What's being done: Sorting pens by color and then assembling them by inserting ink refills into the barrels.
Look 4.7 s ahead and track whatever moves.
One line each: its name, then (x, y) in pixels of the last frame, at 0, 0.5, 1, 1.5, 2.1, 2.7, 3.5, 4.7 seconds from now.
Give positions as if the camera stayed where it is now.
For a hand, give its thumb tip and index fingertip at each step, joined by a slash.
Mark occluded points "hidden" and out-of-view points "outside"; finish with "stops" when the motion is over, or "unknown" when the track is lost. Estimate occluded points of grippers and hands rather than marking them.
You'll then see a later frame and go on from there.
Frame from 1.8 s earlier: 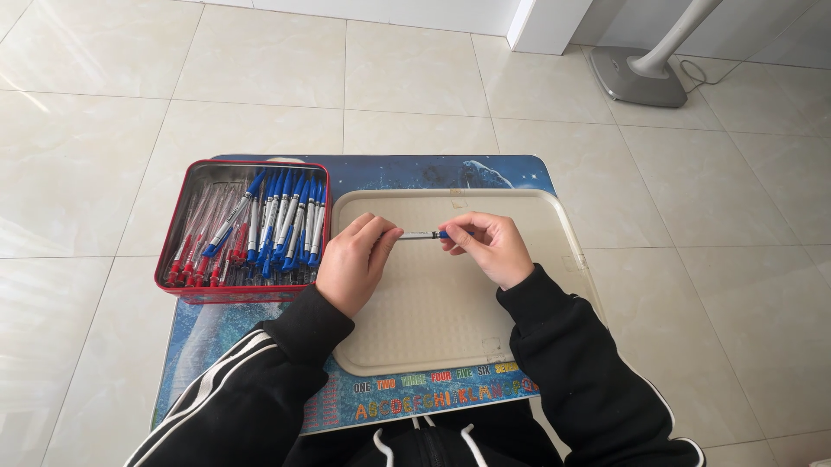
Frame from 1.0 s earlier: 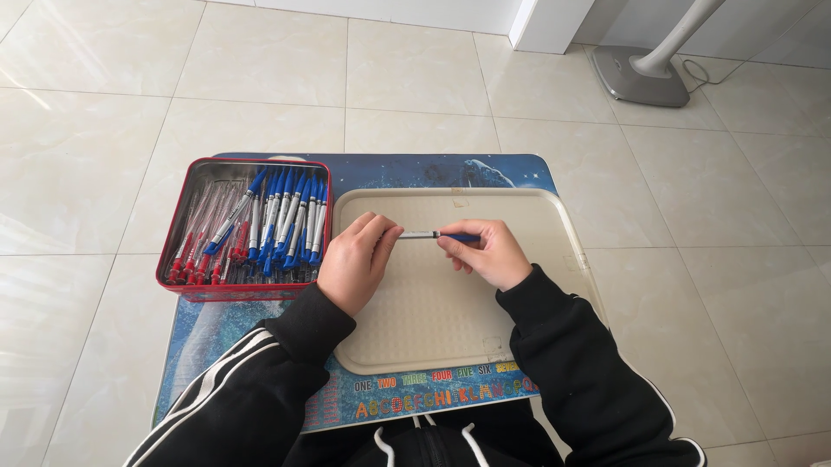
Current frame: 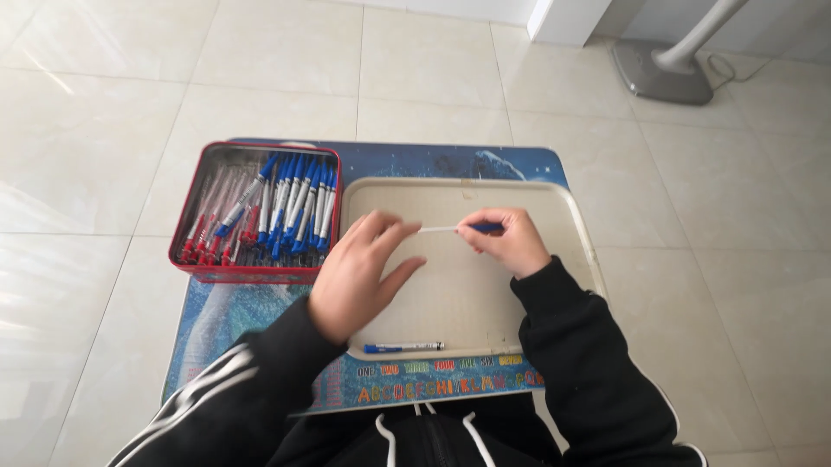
blue pen grip: (486, 227) (477, 233) (528, 215) (562, 212) (566, 211) (597, 321) (568, 299) (570, 277)
thin white ink refill: (439, 230) (455, 237) (379, 216) (358, 206) (342, 215) stops
left hand: (418, 258)/(419, 228) (431, 243)/(440, 239) (366, 258)/(372, 238) (361, 255)/(364, 218) (384, 266)/(399, 225) (408, 268)/(408, 237) (287, 278)/(274, 246) (261, 197)/(247, 178)
right hand: (460, 230)/(458, 225) (452, 240)/(448, 233) (503, 219)/(503, 215) (541, 210)/(545, 205) (567, 211)/(564, 204) (587, 319)/(602, 308) (525, 305)/(568, 263) (568, 288)/(566, 285)

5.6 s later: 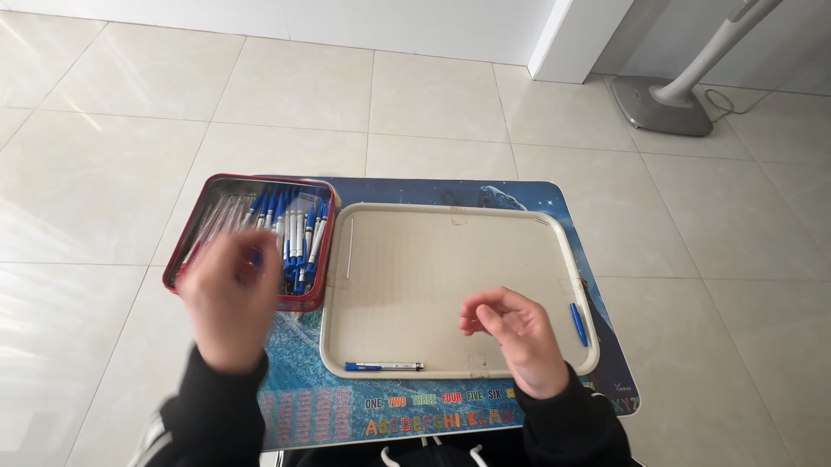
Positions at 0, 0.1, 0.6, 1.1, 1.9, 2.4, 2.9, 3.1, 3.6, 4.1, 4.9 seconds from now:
white pen barrel with blue clip: (255, 257) (373, 275) (414, 338) (414, 331) (413, 329) (412, 333) (419, 328) (413, 330) (404, 327) (387, 339) (378, 357)
blue pen grip: hidden (429, 257) (476, 330) (470, 325) (464, 324) (466, 326) (471, 320) (470, 322) (463, 334) (471, 340) (483, 351)
thin white ink refill: hidden hidden hidden hidden hidden hidden hidden hidden hidden (476, 292) (436, 350)
left hand: (266, 241)/(271, 244) (336, 294)/(345, 290) (394, 337)/(402, 337) (393, 327)/(401, 325) (394, 329)/(400, 324) (388, 329)/(398, 329) (396, 331)/(406, 325) (395, 340)/(399, 322) (394, 325)/(402, 318) (370, 334)/(383, 336) (423, 358)/(426, 340)
right hand: (476, 311)/(463, 308) (469, 319)/(453, 294) (467, 337)/(455, 333) (460, 331)/(453, 326) (454, 331)/(448, 322) (450, 337)/(450, 330) (457, 332)/(459, 326) (455, 334)/(457, 324) (443, 337)/(436, 329) (489, 306)/(486, 303) (455, 354)/(449, 355)

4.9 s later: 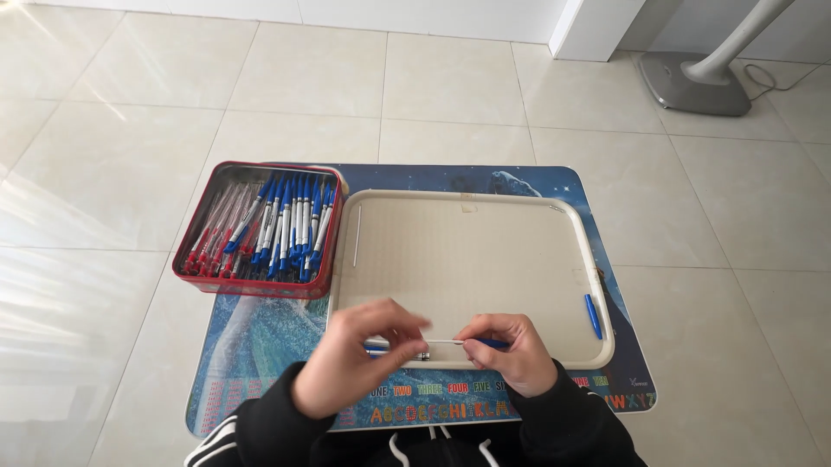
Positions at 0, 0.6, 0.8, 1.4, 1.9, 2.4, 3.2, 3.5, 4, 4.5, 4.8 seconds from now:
blue pen grip: (491, 342) (538, 298) (552, 285) (587, 251) (585, 227) (589, 313) (591, 335) stops
thin white ink refill: (443, 341) (388, 233) (371, 241) (363, 235) stops
left hand: (427, 349)/(431, 331) (369, 264)/(387, 248) (371, 279)/(380, 269) (381, 279)/(379, 270) (388, 283)/(380, 283) (387, 284)/(381, 280) (300, 249)/(272, 254) (294, 251)/(271, 260) (297, 251)/(272, 265) (292, 261)/(279, 274) (340, 286)/(337, 284)
right hand: (463, 345)/(456, 346) (476, 320)/(470, 323) (475, 322)/(468, 326) (563, 251)/(564, 247) (569, 225)/(579, 226) (559, 321)/(566, 325) (469, 326)/(470, 323) (446, 325)/(446, 330) (454, 321)/(453, 329) (457, 320)/(456, 329) (477, 311)/(466, 290)

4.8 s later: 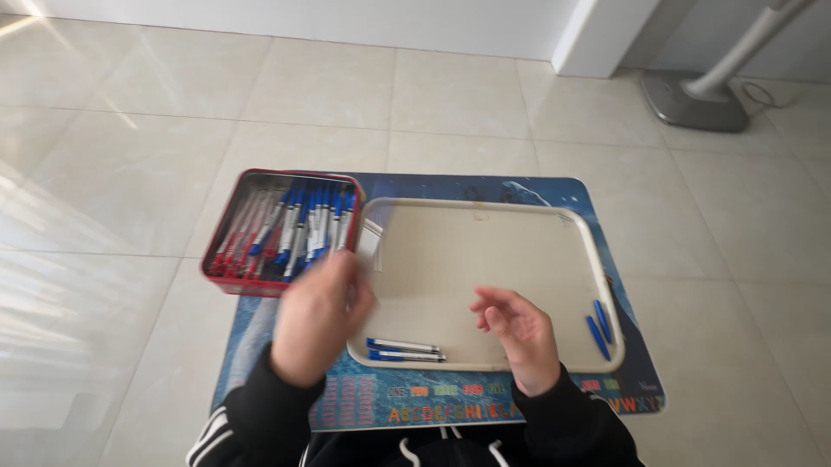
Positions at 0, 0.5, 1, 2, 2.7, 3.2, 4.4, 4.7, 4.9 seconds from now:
white pen barrel with blue clip: (367, 246) (445, 315) (432, 312) (433, 310) (434, 309) (434, 312) (402, 338) stops
blue pen grip: hidden (506, 304) (495, 313) (492, 309) (490, 310) (490, 311) (519, 319) (505, 331) (514, 327)
thin white ink refill: hidden hidden hidden hidden hidden hidden (468, 304) (454, 331) (452, 312)
left hand: (356, 285)/(354, 283) (433, 321)/(429, 314) (421, 312)/(421, 318) (420, 310)/(420, 314) (421, 310)/(414, 310) (416, 309)/(414, 306) (378, 332)/(386, 331) (445, 347)/(454, 317) (424, 312)/(434, 302)
right hand: (486, 310)/(476, 291) (499, 307)/(484, 303) (487, 321)/(468, 303) (482, 310)/(475, 307) (475, 315)/(470, 310) (473, 315)/(470, 307) (485, 317)/(487, 308) (471, 336)/(474, 326) (481, 328)/(484, 321)

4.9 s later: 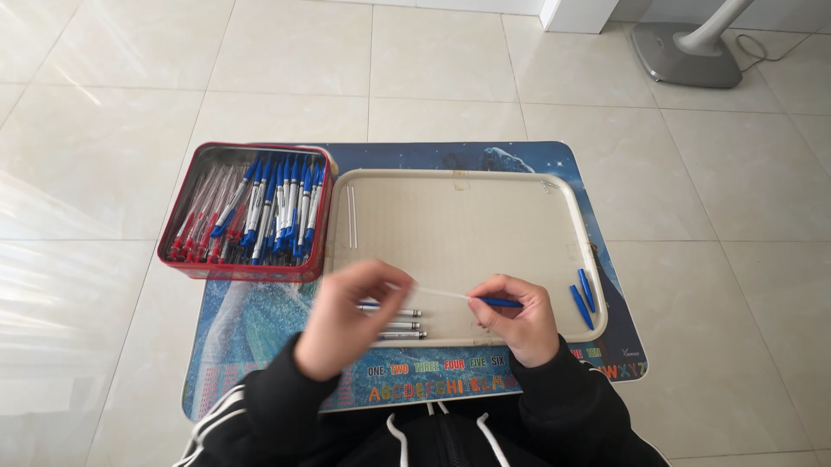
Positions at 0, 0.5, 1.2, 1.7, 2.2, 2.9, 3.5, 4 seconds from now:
blue pen grip: (500, 302) (505, 297) (594, 208) (586, 204) (569, 304) stops
thin white ink refill: (435, 291) (368, 212) (356, 214) stops
white pen barrel with blue clip: hidden hidden hidden hidden hidden hidden (405, 260) (417, 293)
blue pen grip: hidden hidden hidden hidden hidden hidden (467, 261) (460, 294)
left hand: (405, 291)/(415, 281) (365, 252)/(368, 253) (395, 254)/(383, 246) (399, 262)/(387, 257) (396, 264)/(389, 254) (236, 219)/(220, 221) (373, 260)/(381, 260) (411, 291)/(405, 296)
right hand: (466, 305)/(470, 297) (473, 294)/(475, 290) (570, 206)/(574, 203) (579, 203)/(572, 199) (560, 297)/(559, 291) (451, 296)/(457, 283) (489, 270)/(475, 248) (451, 295)/(445, 285)

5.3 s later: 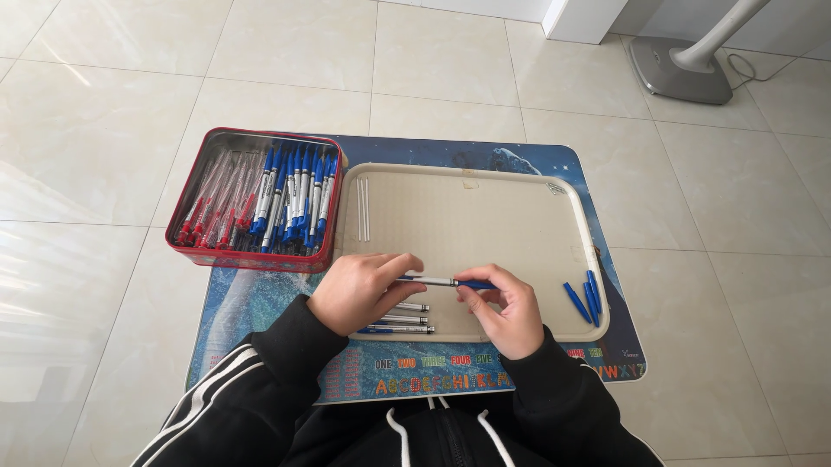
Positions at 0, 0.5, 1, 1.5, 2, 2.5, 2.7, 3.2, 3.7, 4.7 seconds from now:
white pen barrel with blue clip: (421, 279) (423, 280) (423, 274) (402, 295) stops
blue pen grip: (478, 284) (481, 282) (482, 290) (521, 285) (485, 298) (508, 288) (506, 291) (562, 271) (582, 205) (571, 302)
thin white ink refill: hidden hidden hidden (477, 255) (438, 292) (394, 199) (385, 205) (368, 200) (368, 200) hidden
left hand: (416, 283)/(419, 272) (421, 282)/(421, 274) (415, 277)/(419, 266) (395, 285)/(397, 285) (421, 287)/(431, 284) (385, 231)/(393, 230) (382, 246)/(384, 251) (392, 243)/(374, 250) (399, 253)/(376, 259) (322, 195)/(313, 197)
right hand: (458, 289)/(453, 277) (460, 285)/(458, 276) (456, 288)/(452, 278) (494, 270)/(491, 266) (452, 298)/(450, 290) (481, 275)/(482, 275) (477, 280)/(476, 278) (532, 263)/(531, 256) (568, 207)/(570, 199) (539, 295)/(549, 293)

